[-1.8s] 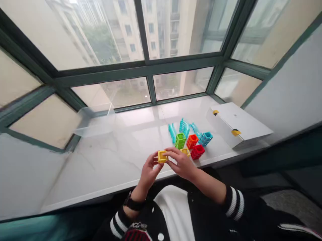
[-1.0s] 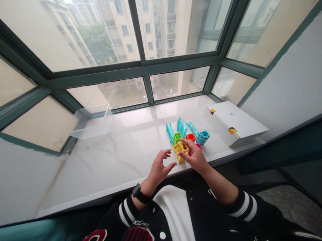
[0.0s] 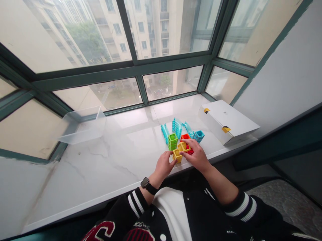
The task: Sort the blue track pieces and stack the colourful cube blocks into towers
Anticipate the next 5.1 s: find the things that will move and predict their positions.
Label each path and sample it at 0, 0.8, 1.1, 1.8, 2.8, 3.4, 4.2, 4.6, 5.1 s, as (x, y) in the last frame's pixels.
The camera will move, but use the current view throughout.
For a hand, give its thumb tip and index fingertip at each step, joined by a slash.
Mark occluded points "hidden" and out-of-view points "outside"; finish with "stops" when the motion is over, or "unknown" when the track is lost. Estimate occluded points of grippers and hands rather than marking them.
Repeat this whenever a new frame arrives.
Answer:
left hand: (176, 160)/(175, 155) (176, 160)/(175, 156) (176, 160)/(175, 156) (176, 160)/(175, 155) (161, 160)/(159, 155) (145, 169)/(146, 166) (143, 170)/(147, 167) (141, 172)/(146, 168) (143, 170)/(146, 169)
right hand: (181, 151)/(182, 140) (177, 154)/(177, 143) (175, 155)/(174, 145) (175, 155)/(174, 146) (175, 156)/(176, 143) (203, 143)/(201, 147) (197, 147)/(196, 151) (199, 146)/(198, 151) (183, 150)/(179, 145)

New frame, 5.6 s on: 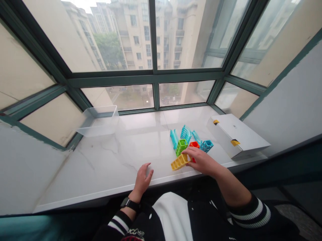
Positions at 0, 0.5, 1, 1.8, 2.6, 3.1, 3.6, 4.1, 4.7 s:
yellow cube block: (185, 158) (166, 166) (167, 165) (168, 163) (167, 163) (163, 163) (160, 161) (161, 162) (162, 163)
yellow cube block: (181, 161) (162, 167) (158, 168) (162, 163) (159, 149) (158, 145) stops
yellow cube block: (178, 163) (156, 167) (152, 169) (145, 151) (144, 151) (141, 148) (135, 145) stops
yellow cube block: (174, 166) (151, 168) hidden hidden (132, 164) stops
red cube block: (201, 156) (201, 156) (201, 156) (201, 156) (201, 156) (201, 156) (199, 156) (188, 163) (167, 155)
red cube block: (197, 160) (197, 160) (197, 160) (197, 160) (197, 160) (197, 160) (196, 159) (180, 166) (161, 155)
red cube block: (194, 163) (194, 163) (194, 163) (194, 163) (194, 163) (194, 163) (193, 163) (171, 169) (147, 161)
left hand: (151, 170)/(151, 164) (153, 172)/(154, 163) (150, 172)/(152, 165) (143, 153)/(141, 146) (157, 160)/(162, 150) (143, 155)/(145, 150) (161, 163)/(162, 158) (174, 175)/(173, 160) (149, 164)/(148, 157)
right hand: (188, 162)/(181, 155) (166, 172)/(166, 165) (163, 171)/(159, 166) (167, 166)/(165, 164) (166, 165)/(164, 159) (166, 166)/(162, 163) (195, 154)/(193, 150) (186, 169)/(186, 159) (162, 160)/(165, 153)

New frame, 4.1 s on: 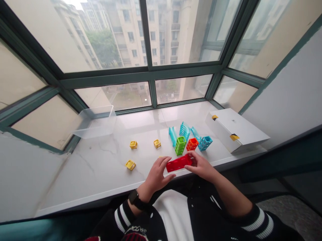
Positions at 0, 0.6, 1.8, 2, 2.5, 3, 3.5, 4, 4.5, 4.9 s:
red cube block: (187, 160) (166, 153) (166, 150) stops
red cube block: (179, 163) (161, 154) (145, 145) stops
red cube block: (171, 167) (147, 160) (149, 165) (148, 165) (144, 165) stops
green cube block: (182, 140) (182, 140) (182, 140) (180, 141) (182, 149) (171, 149) (174, 150) (170, 151) (163, 147) (151, 136)
green cube block: (181, 145) (181, 145) (179, 145) (179, 145) (176, 151) (166, 150) (169, 151) (165, 151) (152, 153) (142, 154)
green cube block: (180, 149) (180, 149) (179, 149) (178, 149) (170, 155) (159, 152) (162, 152) (159, 154) (140, 156) (141, 159)
green cube block: (179, 153) (179, 153) (179, 153) (178, 153) (165, 158) (146, 153) (150, 151) stops
left hand: (174, 173)/(172, 158) (149, 163)/(148, 156) (150, 165)/(152, 162) (156, 159)/(157, 155) (168, 161)/(167, 152) (147, 149)/(145, 147) (145, 149)/(142, 147) (139, 147)/(140, 146) (143, 156)/(142, 150) (142, 163)/(143, 155)
right hand: (185, 166)/(185, 157) (161, 158)/(164, 151) (172, 150)/(170, 143) (180, 146)/(178, 136) (180, 154)/(177, 145) (166, 153)/(167, 146) (169, 154)/(170, 148) (166, 155)/(166, 149) (161, 150)/(163, 145) (150, 138)/(152, 133)

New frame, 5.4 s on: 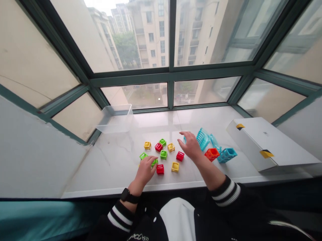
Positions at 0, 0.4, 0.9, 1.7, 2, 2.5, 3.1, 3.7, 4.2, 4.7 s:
orange cube block: (215, 153) (211, 158) (184, 156) (171, 157) stops
orange cube block: (211, 155) (208, 163) hidden hidden hidden hidden hidden hidden (166, 168) (166, 168)
orange cube block: (207, 157) (205, 167) (157, 154) (154, 154) (152, 156) stops
blue cube block: (231, 153) (231, 153) (231, 153) (231, 153) (229, 151) (231, 154) (213, 158) (184, 162) (193, 162) (192, 162)
blue cube block: (226, 155) (226, 155) (226, 155) (226, 155) (224, 155) (225, 156) (205, 162) (177, 165) hidden hidden
blue cube block: (221, 159) (221, 159) (221, 159) (221, 159) (220, 158) (219, 159) (197, 166) (173, 169) (157, 152) (156, 153)
left hand: (156, 164)/(158, 159) (177, 169)/(180, 164) (156, 158)/(155, 150) (151, 154)/(151, 154) (149, 156)/(150, 153) (149, 159)/(150, 158) (168, 168)/(172, 166) (175, 172)/(175, 162) (159, 154)/(155, 147) (156, 156)/(154, 150)
right hand: (179, 139)/(179, 133) (211, 161)/(208, 155) (182, 159)/(183, 152) (181, 156)/(179, 151) (226, 149)/(227, 143) (226, 155)/(228, 147) (209, 160)/(210, 151) (178, 166)/(181, 157) (189, 162)/(192, 155) (187, 164)/(190, 157)

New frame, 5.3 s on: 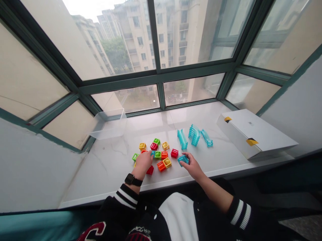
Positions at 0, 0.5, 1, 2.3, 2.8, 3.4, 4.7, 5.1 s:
yellow cube block: (168, 163) (168, 163) hidden (164, 163) (153, 167) (139, 172) stops
yellow cube block: (166, 146) (166, 146) (166, 146) (163, 146) (152, 151) (138, 156) stops
yellow cube block: (143, 147) (143, 147) (143, 147) (142, 147) (133, 151) hidden (118, 157) (118, 157)
red cube block: (154, 147) (154, 147) (154, 147) (154, 147) (146, 153) (131, 158) stops
red cube block: (150, 170) (150, 170) (150, 170) (148, 169) (139, 174) (124, 181) stops
green cube block: (157, 141) (157, 141) (157, 141) (156, 142) (147, 148) (133, 152) stops
green cube block: (135, 157) (135, 157) (135, 157) (134, 159) (124, 166) (108, 172) stops
green cube block: (158, 155) (158, 155) (158, 155) (156, 155) (146, 159) (129, 164) stops
orange cube block: (165, 155) (165, 155) (165, 155) (163, 155) (152, 158) (135, 164) stops
orange cube block: (162, 166) (162, 166) hidden (161, 167) (150, 171) (133, 177) stops
blue cube block: (184, 159) (182, 160) (170, 162) (149, 146) (141, 153) (125, 159) stops
blue cube block: hidden hidden (153, 162) (153, 164) (144, 166) (127, 172) stops
blue cube block: (153, 154) (152, 155) (152, 155) (151, 154) (141, 158) hidden (123, 165) (123, 165)
straight blue track pieces: (183, 139) (183, 139) (183, 139) (183, 139) (183, 139) (183, 139) (170, 154) (168, 160)
left hand: (152, 156)/(151, 155) (158, 163)/(159, 160) (168, 166)/(168, 158) (153, 152)/(151, 146) (144, 156)/(142, 155) (127, 160)/(126, 161) (167, 153)/(170, 150) (166, 161)/(164, 156)
right hand: (180, 161)/(182, 155) (179, 163)/(180, 155) (168, 166)/(170, 155) (161, 155)/(162, 146) (152, 157)/(151, 152) (151, 164)/(148, 155) (173, 157)/(171, 153) (169, 163)/(168, 161)

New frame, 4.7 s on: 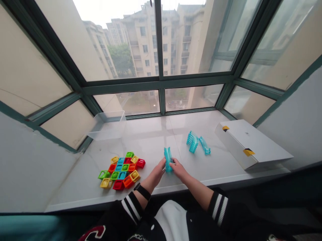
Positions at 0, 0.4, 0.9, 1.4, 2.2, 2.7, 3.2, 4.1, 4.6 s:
straight blue track pieces: (168, 160) (165, 166) (169, 164) (169, 166) (167, 164) (170, 159) (165, 172) stops
curved blue track pieces: (192, 142) (192, 142) (192, 142) (192, 142) (192, 142) (192, 142) (190, 141) (164, 159) (167, 159)
left hand: (165, 159)/(168, 156) (164, 166)/(162, 162) (167, 168)/(163, 161) (164, 168)/(161, 162) (170, 165)/(166, 165) (175, 154)/(168, 152) (189, 139)/(189, 140) (166, 158)/(166, 159) (166, 162)/(163, 160)
right hand: (170, 163)/(169, 159) (166, 169)/(166, 167) (177, 166)/(176, 165) (177, 168)/(175, 166) (170, 167)/(170, 164) (180, 156)/(179, 146) (190, 136)/(190, 138) (165, 157)/(165, 158) (170, 159)/(171, 156)

